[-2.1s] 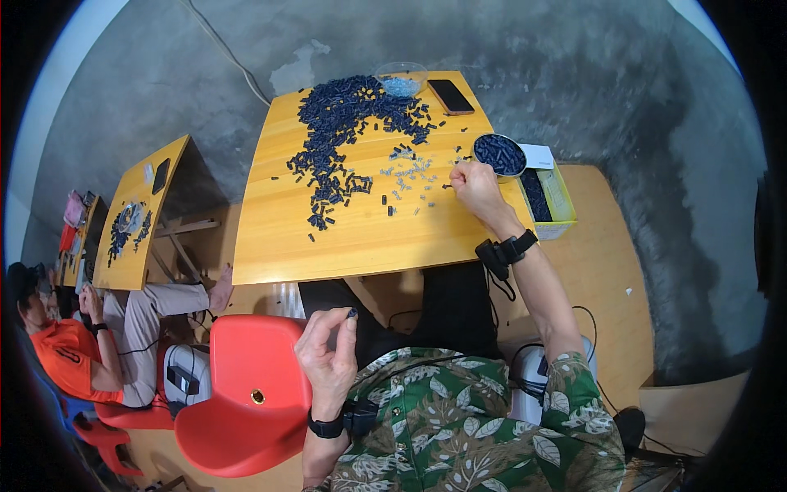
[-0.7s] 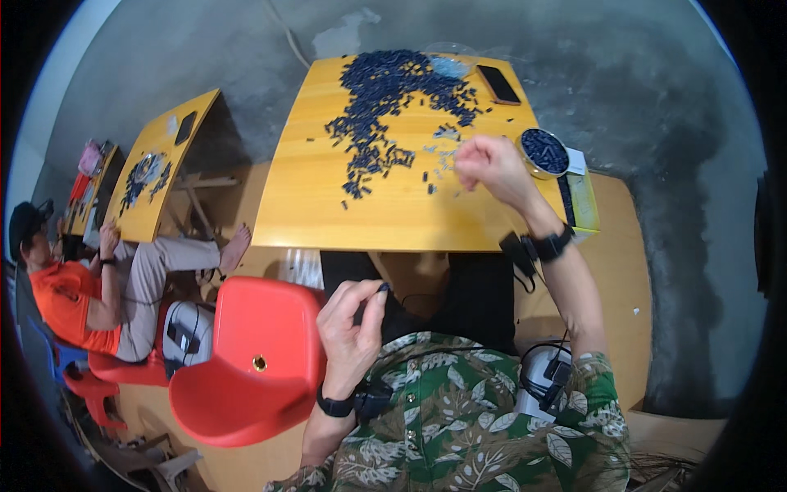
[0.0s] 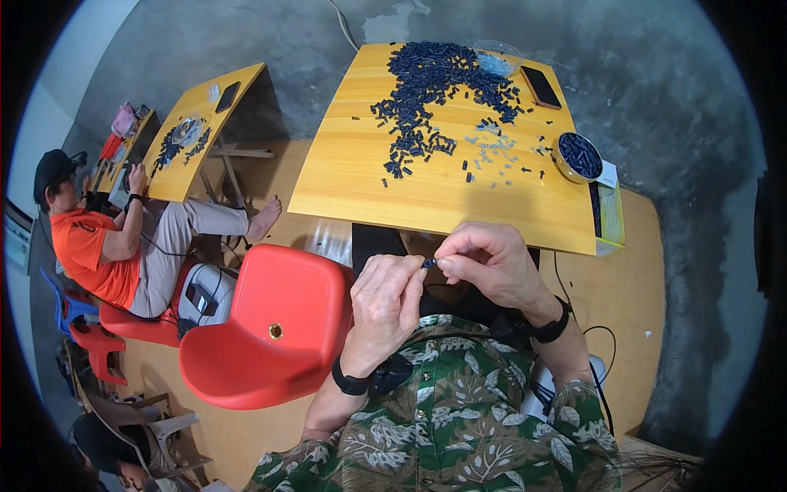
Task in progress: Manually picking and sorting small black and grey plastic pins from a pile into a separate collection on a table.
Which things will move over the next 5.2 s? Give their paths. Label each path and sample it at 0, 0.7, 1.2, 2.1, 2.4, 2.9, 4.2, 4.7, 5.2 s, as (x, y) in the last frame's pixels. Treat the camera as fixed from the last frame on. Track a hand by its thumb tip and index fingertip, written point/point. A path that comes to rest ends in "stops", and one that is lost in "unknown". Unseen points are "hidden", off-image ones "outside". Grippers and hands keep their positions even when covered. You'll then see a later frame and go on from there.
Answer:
dark blue plastic sleeve: (428, 263) (432, 265) (430, 267) (430, 269) (422, 268) (413, 265) (411, 262) (434, 269) (437, 270)
small black plastic pin: hidden hidden (438, 263) hidden hidden hidden (433, 239) (452, 265) (449, 267)
left hand: (420, 270)/(421, 261) (423, 271)/(424, 265) (425, 271)/(426, 264) (423, 275)/(425, 265) (417, 271)/(418, 266) (410, 270)/(410, 262) (406, 265)/(405, 258) (427, 275)/(428, 266) (428, 273)/(429, 266)
right hand: (443, 260)/(441, 261) (445, 256)/(440, 257) (448, 259)/(440, 260) (439, 268)/(437, 265) (432, 262)/(429, 265) (421, 255)/(420, 258) (442, 238)/(436, 232) (463, 266)/(456, 258) (457, 271)/(453, 264)

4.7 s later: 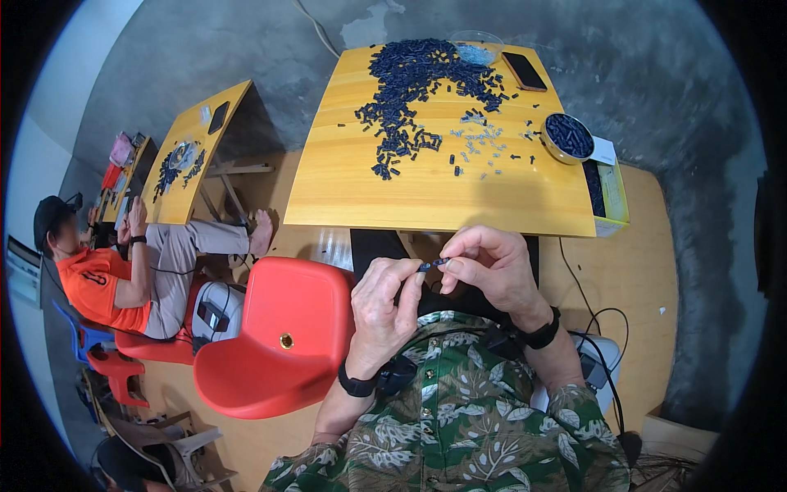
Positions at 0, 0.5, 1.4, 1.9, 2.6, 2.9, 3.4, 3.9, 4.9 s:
left hand: (418, 273)/(417, 265) (418, 272)/(418, 265) (415, 272)/(414, 265) (419, 272)/(417, 266) (414, 273)/(411, 265) (424, 270)/(422, 260) (424, 280)/(423, 272) (419, 279)/(420, 276) (408, 234)/(406, 224)
right hand: (451, 262)/(444, 255) (446, 267)/(441, 260) (441, 260)/(430, 258) (443, 264)/(435, 266) (438, 260)/(430, 263) (440, 262)/(438, 262) (419, 277)/(419, 285) (415, 274)/(418, 288) (583, 141)/(585, 137)

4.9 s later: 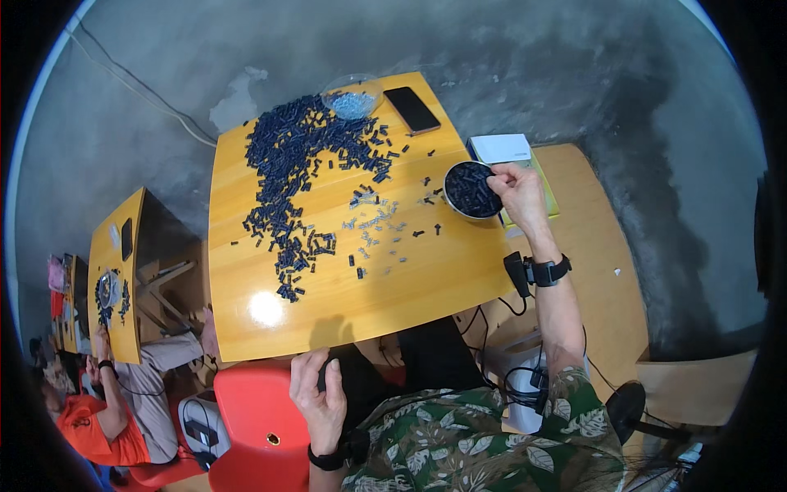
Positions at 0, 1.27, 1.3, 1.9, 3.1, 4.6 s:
dark blue plastic sleeve: (352, 261) (354, 261) (354, 261) (333, 310) (337, 318) (330, 320)
left hand: (332, 362)/(327, 353) (331, 338)/(327, 332) (331, 337)/(327, 331) (325, 323)/(317, 305) (337, 327)/(333, 315) (330, 326)/(328, 322)
right hand: (492, 180)/(494, 171) (358, 265)/(366, 262) (358, 265)/(366, 262) (341, 310)/(335, 309) (343, 314)/(344, 316) (391, 206)/(397, 206)

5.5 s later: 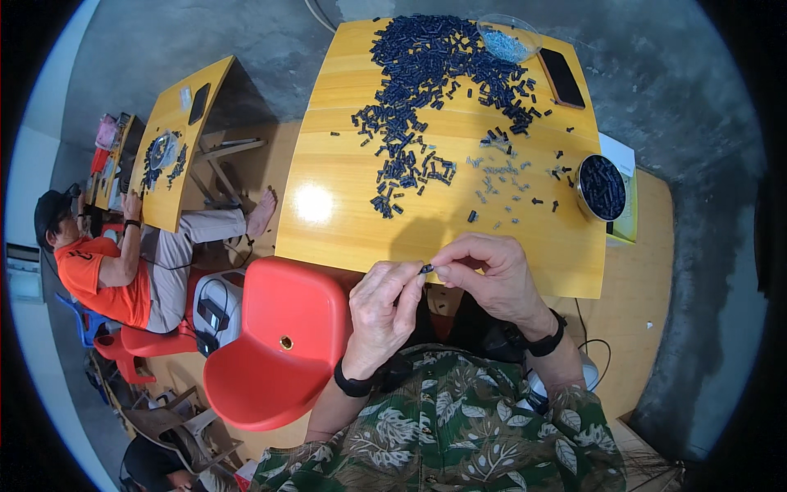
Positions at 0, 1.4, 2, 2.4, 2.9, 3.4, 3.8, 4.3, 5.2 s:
dark blue plastic sleeve: (425, 269) (398, 265) (399, 267) (449, 293) (460, 312) (412, 272) (404, 268) (408, 268) (411, 269)
small black plastic pin: (434, 267) hidden hidden (453, 164) (450, 164) (438, 251) (423, 262) (419, 266) (420, 268)
left hand: (419, 275)/(420, 265) (395, 268)/(393, 263) (395, 272)/(394, 266) (441, 297)/(446, 289) (452, 317)/(461, 307) (406, 279)/(409, 271) (398, 274)/(399, 264) (401, 273)/(401, 267) (403, 273)/(403, 269)
right hand: (440, 270)/(437, 263) (431, 202)/(425, 194) (427, 220)/(429, 217) (462, 157)/(449, 158) (465, 156)/(467, 152) (447, 254)/(439, 241) (430, 271)/(427, 259) (429, 274)/(428, 262) (434, 275)/(434, 269)

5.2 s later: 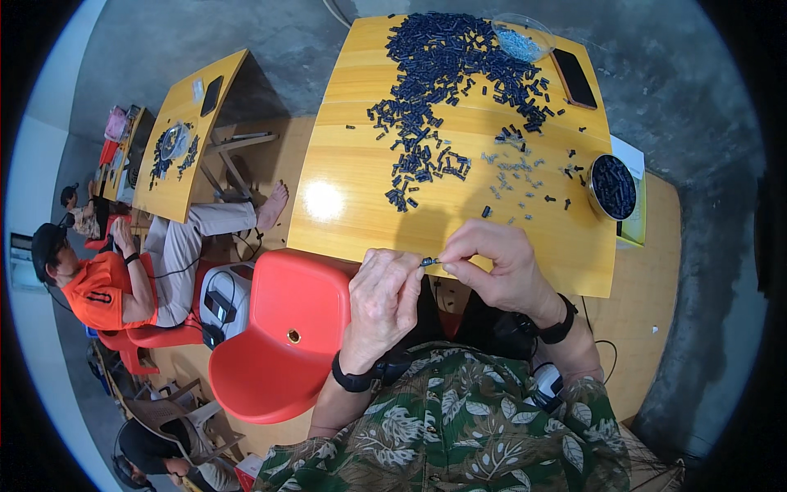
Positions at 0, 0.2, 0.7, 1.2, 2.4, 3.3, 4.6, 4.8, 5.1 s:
left hand: (418, 266)/(418, 262) (419, 267)/(418, 261) (422, 267)/(422, 263) (422, 266)/(422, 260) (424, 268)/(424, 255) (420, 267)/(418, 256) (444, 279)/(444, 265) (422, 269)/(420, 248) (414, 254)/(413, 240)
right hand: (449, 268)/(450, 262) (448, 267)/(449, 261) (446, 267)/(447, 261) (447, 251)/(443, 250) (447, 234)/(425, 262) (442, 243)/(433, 253) (458, 269)/(448, 275) (558, 203)/(557, 198) (611, 174)/(616, 170)

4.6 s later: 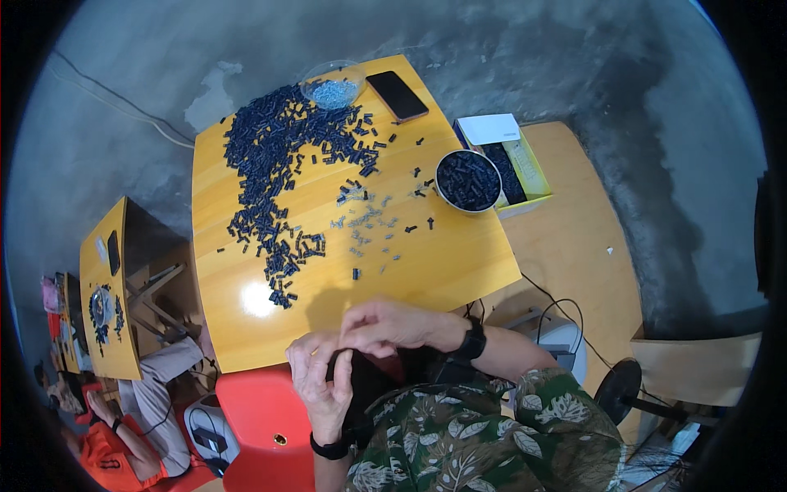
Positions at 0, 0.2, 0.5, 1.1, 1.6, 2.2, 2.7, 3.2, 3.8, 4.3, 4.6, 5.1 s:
dark blue plastic sleeve: (355, 274) (355, 274) (355, 274) (355, 273) (345, 247) (332, 358) (330, 357) (331, 345) (332, 332) stops
left hand: (344, 351)/(335, 341) (326, 349)/(314, 334) (315, 338)/(308, 328) (317, 340)/(307, 327) (317, 340)/(309, 328) (334, 363)/(327, 351) (337, 360)/(331, 355) (342, 353)/(336, 348) (333, 339)/(332, 338) stops
right hand: (346, 341)/(344, 347) (412, 233)/(412, 228) (459, 170)/(464, 163) (365, 265)/(359, 260) (353, 254)/(352, 250) (337, 355)/(339, 354) (332, 352)/(338, 352) (335, 348)/(338, 348) (420, 233)/(419, 229) (429, 221)/(427, 212) (430, 216)/(421, 197) (417, 234)/(410, 218)

